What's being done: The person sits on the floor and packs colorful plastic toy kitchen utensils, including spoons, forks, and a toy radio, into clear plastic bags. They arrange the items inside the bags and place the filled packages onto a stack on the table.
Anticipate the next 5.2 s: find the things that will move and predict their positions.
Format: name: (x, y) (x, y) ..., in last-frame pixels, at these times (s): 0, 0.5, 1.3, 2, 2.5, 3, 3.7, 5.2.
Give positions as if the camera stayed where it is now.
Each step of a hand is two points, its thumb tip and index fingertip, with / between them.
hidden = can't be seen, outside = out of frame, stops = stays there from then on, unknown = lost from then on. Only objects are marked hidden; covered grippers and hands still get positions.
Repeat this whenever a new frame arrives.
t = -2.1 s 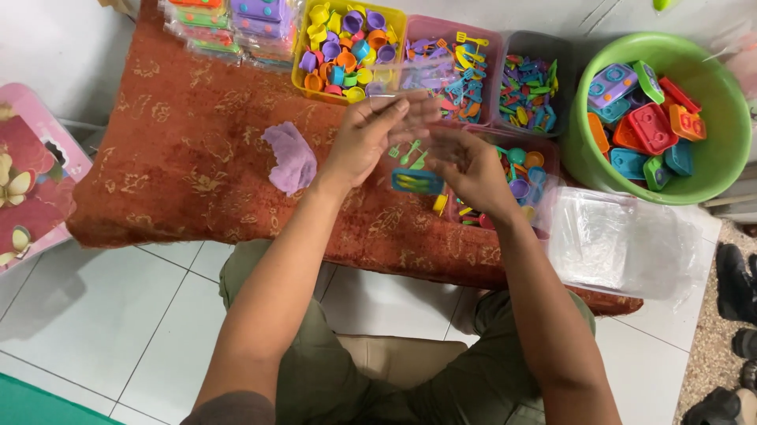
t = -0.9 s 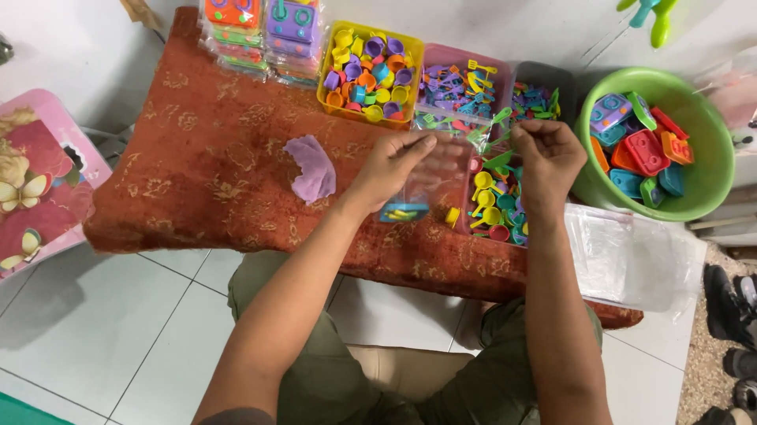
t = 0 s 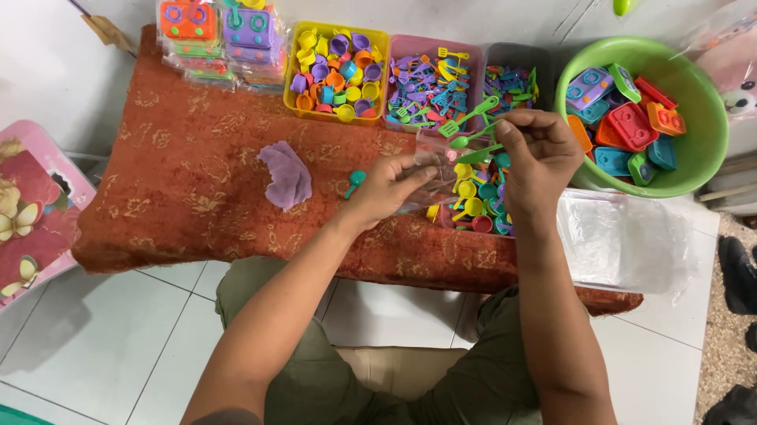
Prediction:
clear plastic bag: (455, 159) (445, 163) (444, 166) (433, 179) (431, 178) (423, 171) (430, 138) (438, 120)
blue toy stove: hidden hidden (409, 206) (411, 214) (407, 214) (406, 209) (411, 200) (430, 186)
green toy utensils: (473, 133) (457, 146) (459, 153) (442, 167) (442, 166) (426, 172) (420, 163) (431, 133)
left hand: (436, 169)/(445, 159) (430, 167)/(440, 156) (435, 177)/(446, 169) (425, 154)/(444, 149) (426, 153)/(457, 160) (410, 133)/(437, 136) (417, 187)/(421, 117) (431, 150)/(434, 137)
right hand: (500, 122)/(514, 120) (478, 131)/(489, 127) (480, 138)/(488, 131) (456, 153)/(458, 148) (453, 150)/(457, 143) (445, 147)/(460, 113) (427, 151)/(428, 135) (452, 141)/(453, 138)

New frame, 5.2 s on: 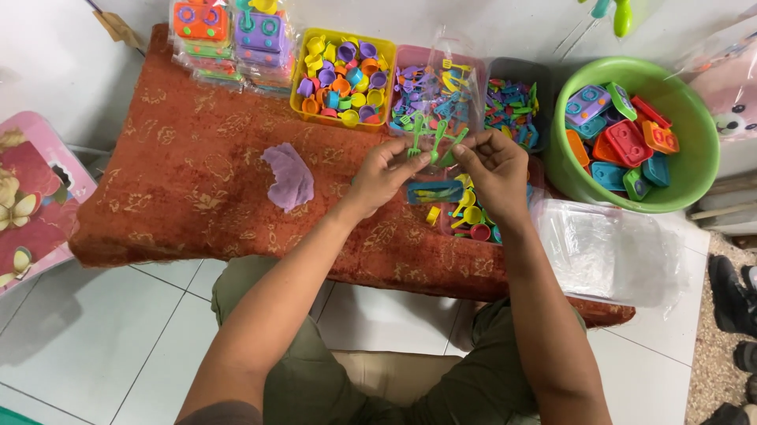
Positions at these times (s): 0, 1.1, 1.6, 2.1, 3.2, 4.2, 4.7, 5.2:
clear plastic bag: (444, 128) (461, 129) (480, 127) (476, 133) (484, 125) (484, 121) (497, 123) (492, 129)
green toy utensils: (436, 139) (451, 142) (449, 152) (453, 154) (450, 157) (454, 152) (457, 170) (455, 180)
left hand: (436, 156)/(439, 144) (438, 180)/(448, 156) (442, 180)/(452, 164) (446, 188)/(454, 158) (437, 183)/(444, 163) (428, 168)/(437, 156) (430, 176)/(440, 164) (437, 174)/(447, 165)
right hand: (456, 148)/(457, 145) (468, 138)/(460, 130) (460, 143)/(467, 138) (470, 141)/(474, 136) (463, 143)/(469, 137) (472, 140)/(471, 132) (464, 140)/(467, 130) (456, 149)/(461, 146)

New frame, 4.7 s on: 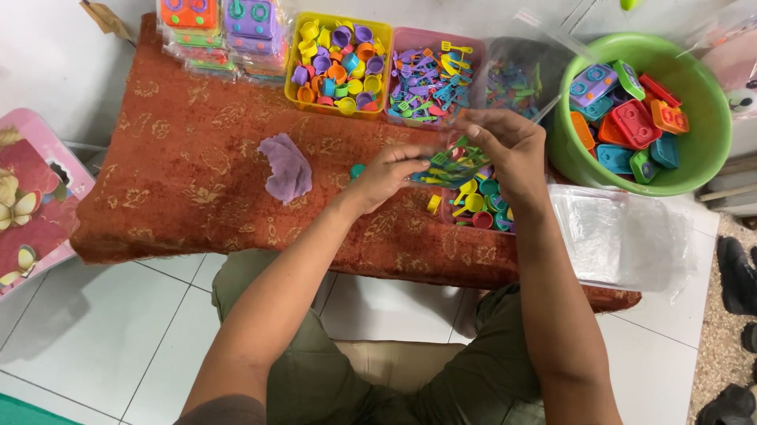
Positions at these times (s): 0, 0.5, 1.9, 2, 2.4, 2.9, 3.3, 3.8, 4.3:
clear plastic bag: (497, 106) (491, 113) (485, 114) (484, 111) (404, 113) (331, 94) (308, 102) (359, 163) (456, 276)
blue toy stove: (441, 175) (444, 180) (449, 158) (445, 156) (410, 154) (363, 143) (344, 156) (362, 248) (411, 360)
green toy utensils: (455, 157) (454, 167) (454, 153) (446, 146) (406, 127) (354, 115) (334, 124) (365, 224) (420, 347)
teal toy frying pan: (357, 171) (357, 171) (357, 171) (357, 171) (357, 171) (356, 188) (355, 199) (433, 209) (543, 257)
left hand: (429, 163)/(439, 151) (435, 161)/(445, 152) (446, 164)/(409, 110) (460, 178)/(413, 106) (402, 132)/(404, 114) (346, 99)/(355, 107) (325, 106)/(341, 119) (356, 204)/(374, 198) (423, 340)/(444, 324)
right hand: (462, 125)/(465, 115) (454, 135)/(459, 132) (466, 121)/(469, 120) (461, 126)/(465, 122) (449, 132)/(448, 125) (362, 190)/(355, 171) (370, 201)/(366, 187) (436, 205)/(449, 196) (532, 225)/(550, 206)

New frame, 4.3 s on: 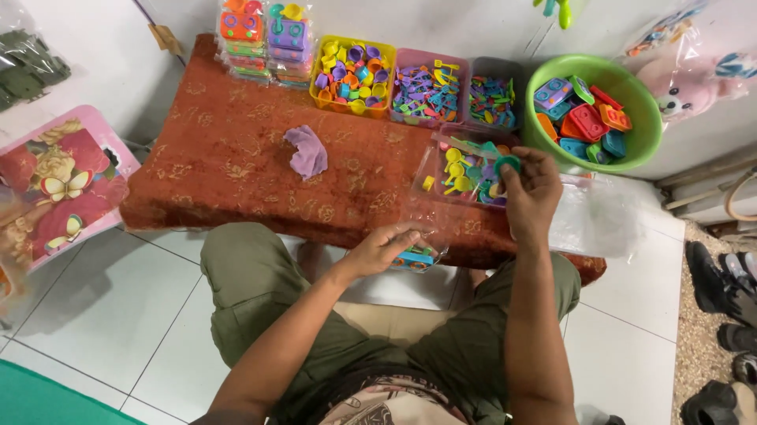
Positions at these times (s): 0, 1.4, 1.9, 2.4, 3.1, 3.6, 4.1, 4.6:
clear plastic bag: (447, 201) (452, 233) (443, 233) (440, 237) (447, 265) (443, 263) (436, 274) (422, 248)
blue toy stove: (413, 260) (415, 284) (417, 279) (420, 283) (424, 312) (423, 310) (421, 313) (414, 300)
green toy utensils: (420, 249) hidden hidden hidden (431, 298) (430, 294) (428, 289) (425, 283)
teal toy frying pan: (506, 166) (472, 200) (430, 246) (433, 237) (447, 275) (424, 288) (420, 301) (407, 289)
left hand: (422, 240)/(438, 234) (418, 266)/(436, 254) (417, 263)/(428, 243) (418, 261)/(428, 239) (423, 316)/(436, 288) (419, 318)/(426, 286) (416, 327)/(427, 289) (407, 301)/(416, 268)
right hand: (503, 166)/(515, 149) (474, 181)/(475, 176) (450, 196)/(440, 187) (438, 249)/(451, 207) (447, 261)/(455, 251) (442, 265)/(445, 258) (422, 275)/(429, 275) (470, 231)/(452, 225)

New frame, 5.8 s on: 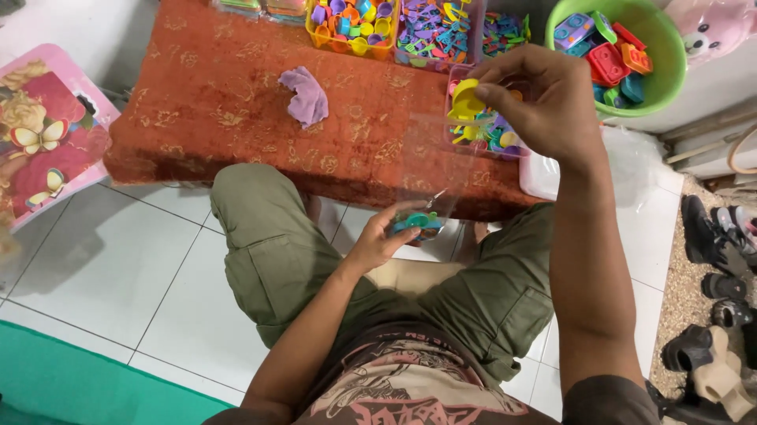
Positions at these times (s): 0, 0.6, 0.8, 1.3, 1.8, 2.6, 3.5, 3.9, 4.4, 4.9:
clear plastic bag: (435, 177) (440, 193) (440, 194) (433, 193) (451, 189) (454, 193) (440, 186) (440, 183) (445, 188) (457, 201)
blue toy stove: (419, 228) (421, 236) (422, 236) (418, 232) (423, 239) (430, 249) (434, 255) (429, 249) (431, 247) (443, 247)
teal toy frying pan: (415, 221) (421, 229) (422, 230) (419, 227) (425, 234) (427, 239) (420, 235) (416, 227) (415, 225) (429, 238)
yellow toy pot: (467, 100) (460, 159) (460, 161) (436, 167) (471, 162) (448, 221) (447, 236) (445, 226) (445, 228) (457, 238)
left hand: (419, 230)/(426, 206) (423, 239)/(431, 213) (424, 241)/(431, 216) (420, 237)/(423, 210) (428, 244)/(432, 215) (439, 257)/(443, 224) (437, 248)/(436, 227) (434, 237)/(430, 223) (439, 226)/(437, 213) (437, 222)/(444, 215)
right hand: (476, 86)/(483, 85) (462, 146)/(465, 142) (466, 148)/(473, 145) (450, 176)/(455, 165) (487, 167)/(491, 158) (443, 233)/(455, 199) (440, 242)/(463, 203) (448, 239)/(460, 210) (464, 230)/(473, 213) (477, 220)/(482, 219)

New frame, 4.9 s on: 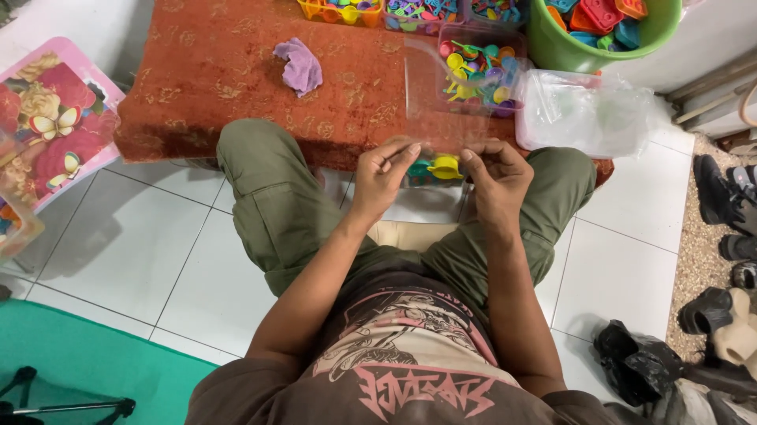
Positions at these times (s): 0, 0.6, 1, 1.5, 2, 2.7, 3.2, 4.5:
clear plastic bag: (442, 128) (449, 84) (440, 67) (430, 114) (414, 83) outside outside outside
blue toy stove: (432, 176) (428, 141) (426, 120) (426, 132) (414, 110) outside outside outside
teal toy frying pan: (418, 168) (416, 132) (414, 108) (410, 115) (395, 77) outside outside hidden
yellow toy pot: (445, 166) (440, 134) (437, 111) (440, 115) (425, 77) outside outside outside
left hand: (422, 146)/(430, 141) (411, 116)/(400, 103) (410, 92)/(412, 77) (413, 88)/(411, 90) (408, 102)/(398, 76) outside outside outside
right hand: (464, 148)/(469, 148) (466, 118)/(477, 113) (462, 104)/(473, 89) (466, 96)/(473, 88) (442, 100)/(464, 57) (397, 107)/(405, 94) (384, 113)/(392, 97) (377, 120)/(381, 105)

